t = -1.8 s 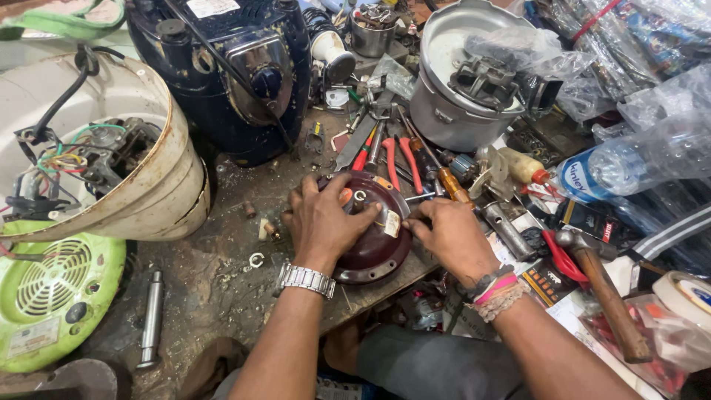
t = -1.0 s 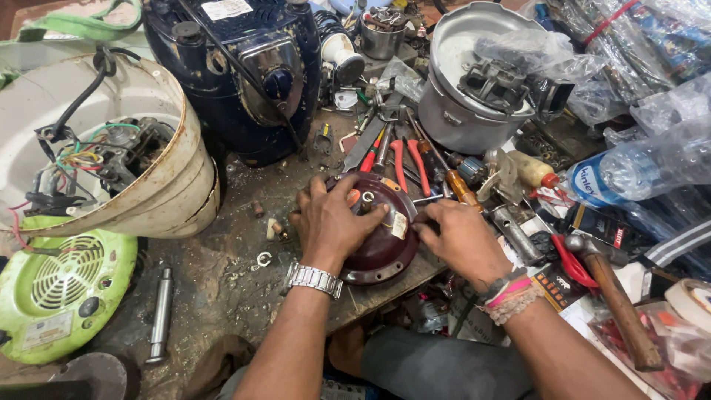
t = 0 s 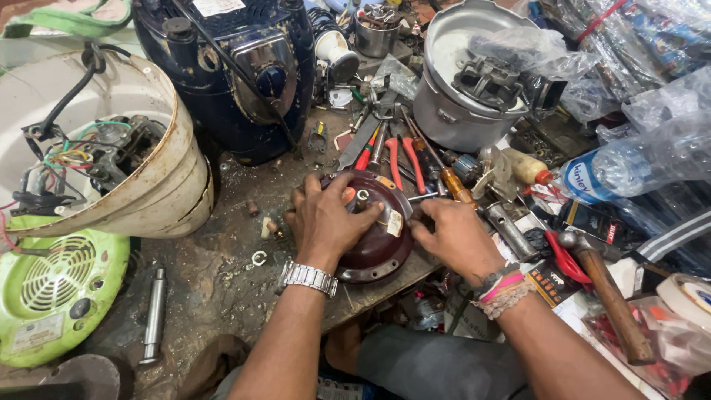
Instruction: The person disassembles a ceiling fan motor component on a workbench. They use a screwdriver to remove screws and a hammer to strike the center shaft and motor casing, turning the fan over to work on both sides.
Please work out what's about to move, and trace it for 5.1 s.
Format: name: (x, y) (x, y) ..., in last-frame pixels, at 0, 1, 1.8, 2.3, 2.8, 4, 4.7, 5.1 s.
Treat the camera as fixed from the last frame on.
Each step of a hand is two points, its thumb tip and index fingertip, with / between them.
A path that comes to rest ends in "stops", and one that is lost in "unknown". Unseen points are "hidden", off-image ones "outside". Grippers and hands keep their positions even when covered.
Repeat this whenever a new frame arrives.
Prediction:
black-handled screwdriver: (427, 159) (428, 156) (515, 154) (491, 164) (480, 164) (474, 170) (467, 169) (464, 171)
left hand: (381, 213)/(353, 177) (373, 229)/(356, 176) (373, 200)/(353, 194) (370, 205)/(367, 189) (375, 207)/(368, 188) (376, 207)/(368, 187) (373, 208)/(367, 190) (379, 208)/(352, 197)
right hand: (411, 223)/(423, 218) (422, 183)/(428, 167) (498, 148)/(570, 89) (472, 169)/(524, 104) (459, 169)/(505, 111) (464, 174)/(492, 104) (446, 176)/(488, 106) (453, 178)/(474, 112)

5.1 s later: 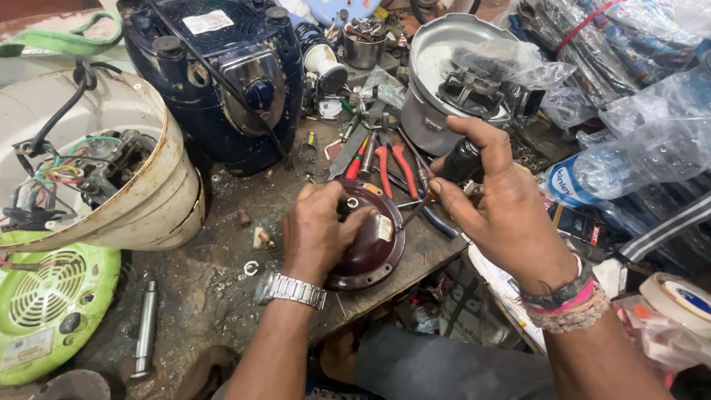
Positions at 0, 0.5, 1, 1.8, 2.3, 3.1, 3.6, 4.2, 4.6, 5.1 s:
black-handled screwdriver: (446, 178) (458, 170) (468, 178) (456, 188) (453, 179) (448, 161) (447, 162) (447, 163) (459, 162) (465, 161)
left hand: (368, 214)/(341, 204) (373, 238)/(320, 199) (379, 243)/(332, 188) (380, 244)/(332, 189) (380, 238)/(325, 191) (385, 227)/(334, 182) (383, 227)/(332, 182) (383, 229)/(329, 183) (377, 231)/(322, 190) (386, 245)/(342, 184)
right hand: (436, 184)/(454, 121) (451, 173)/(478, 113) (457, 182)/(485, 115) (440, 193)/(450, 125) (436, 186)/(464, 118) (426, 164)/(454, 96) (433, 168)/(446, 101) (422, 168)/(456, 94) (452, 166)/(478, 101) (457, 164)/(486, 99)

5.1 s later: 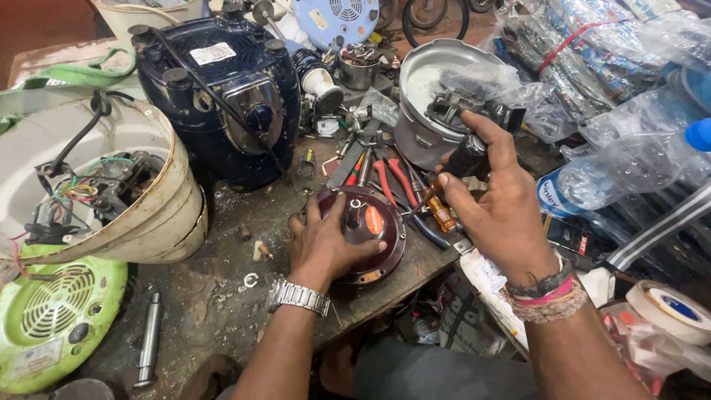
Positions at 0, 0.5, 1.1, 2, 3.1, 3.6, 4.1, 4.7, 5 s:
black-handled screwdriver: (451, 173) (448, 186) (447, 189) (439, 183) (437, 178) (440, 177) (440, 176) (442, 179) (445, 174)
right hand: (444, 177)/(467, 117) (447, 197)/(451, 145) (450, 198)/(453, 152) (436, 188)/(442, 129) (421, 182)/(444, 117) (427, 184)/(445, 122) (427, 183)/(448, 120) (422, 171)/(459, 118) (423, 171)/(467, 120)

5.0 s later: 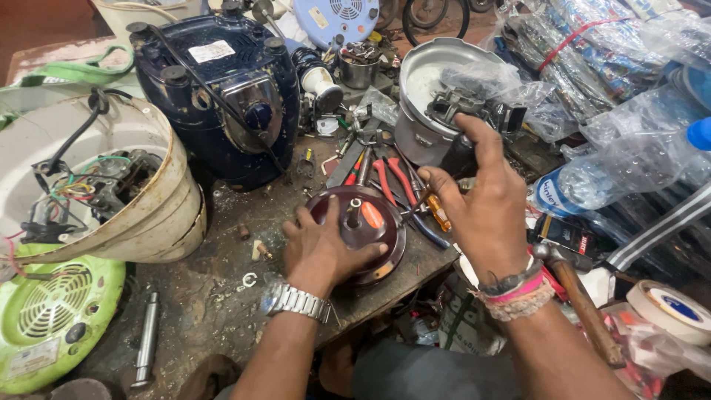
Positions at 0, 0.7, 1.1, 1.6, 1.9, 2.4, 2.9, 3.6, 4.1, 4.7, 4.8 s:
black-handled screwdriver: (446, 172) (456, 180) (449, 183) (446, 193) (443, 193) (442, 191) (445, 187) (455, 177) (453, 181) (448, 183) (439, 182)
left hand: (383, 252)/(331, 200) (359, 212)/(350, 201) (360, 213)/(349, 204) (362, 213)/(351, 205) (361, 213)/(351, 206) (363, 214)/(351, 206) (364, 214)/(352, 207) (369, 217)/(347, 219) (371, 241)/(352, 215) stops
right hand: (423, 169)/(468, 118) (432, 180)/(472, 123) (437, 182)/(459, 129) (441, 200)/(445, 156) (435, 199)/(437, 148) (435, 201)/(429, 144) (437, 192)/(431, 139) (441, 176)/(479, 120) (445, 179)/(469, 125) (432, 182)/(463, 126) (420, 187)/(442, 126)

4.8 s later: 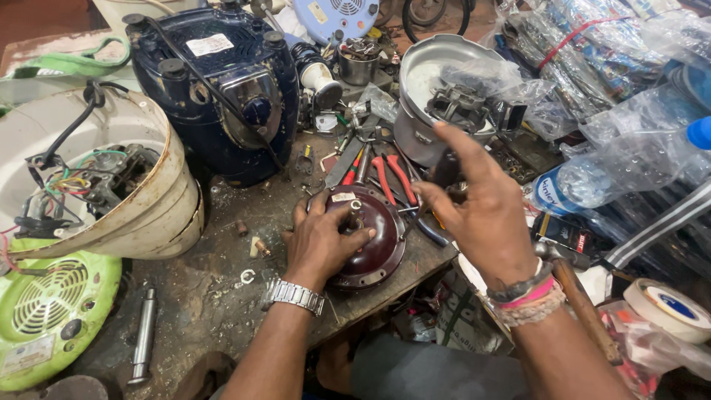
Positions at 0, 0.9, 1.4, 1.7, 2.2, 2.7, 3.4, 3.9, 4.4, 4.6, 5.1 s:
black-handled screwdriver: (439, 181) (439, 179) (440, 175) (442, 178) (441, 173) (446, 174) (446, 171) (462, 171) (453, 176) (449, 175) (442, 180)
left hand: (372, 239)/(352, 212) (373, 239)/(354, 213) (373, 240)/(354, 213) (372, 239)/(351, 211) (374, 240)/(354, 210) (374, 243)/(350, 210) (365, 219)/(354, 209) (373, 225)/(347, 205) (374, 237)/(352, 207) stops
right hand: (419, 185)/(442, 125) (423, 186)/(441, 122) (433, 178)/(438, 117) (422, 176)/(458, 120) (436, 178)/(447, 122) (435, 172)/(464, 118) (432, 171)/(460, 118) (452, 172)/(483, 117) (443, 176)/(472, 123) (440, 174)/(469, 120) (420, 174)/(453, 115)

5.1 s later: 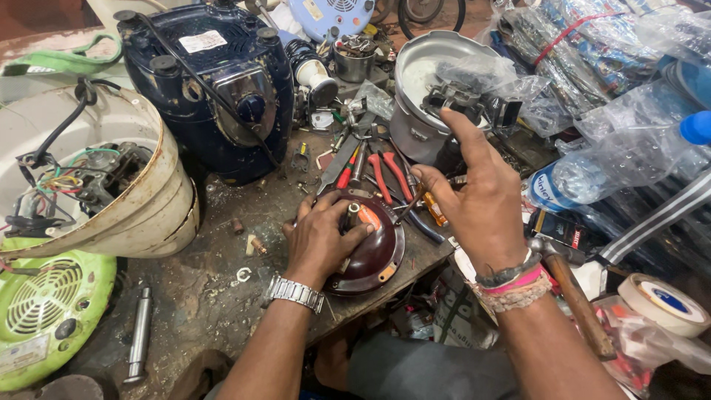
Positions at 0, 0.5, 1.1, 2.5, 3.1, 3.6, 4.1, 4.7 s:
black-handled screwdriver: (438, 176) (431, 165) (433, 163) (442, 164) (446, 161) (436, 168) (398, 186) (439, 168)
left hand: (371, 234)/(351, 204) (370, 236)/(352, 207) (369, 235)/(353, 210) (369, 234)/(352, 211) (370, 235)/(353, 208) (344, 181)/(366, 193) (350, 170)/(363, 209) (373, 247)/(331, 204)
right hand: (415, 170)/(447, 111) (424, 171)/(422, 111) (428, 165)/(422, 110) (436, 158)/(459, 110) (437, 155)/(467, 107) (424, 168)/(449, 118) (390, 192)/(388, 148) (433, 166)/(458, 115)

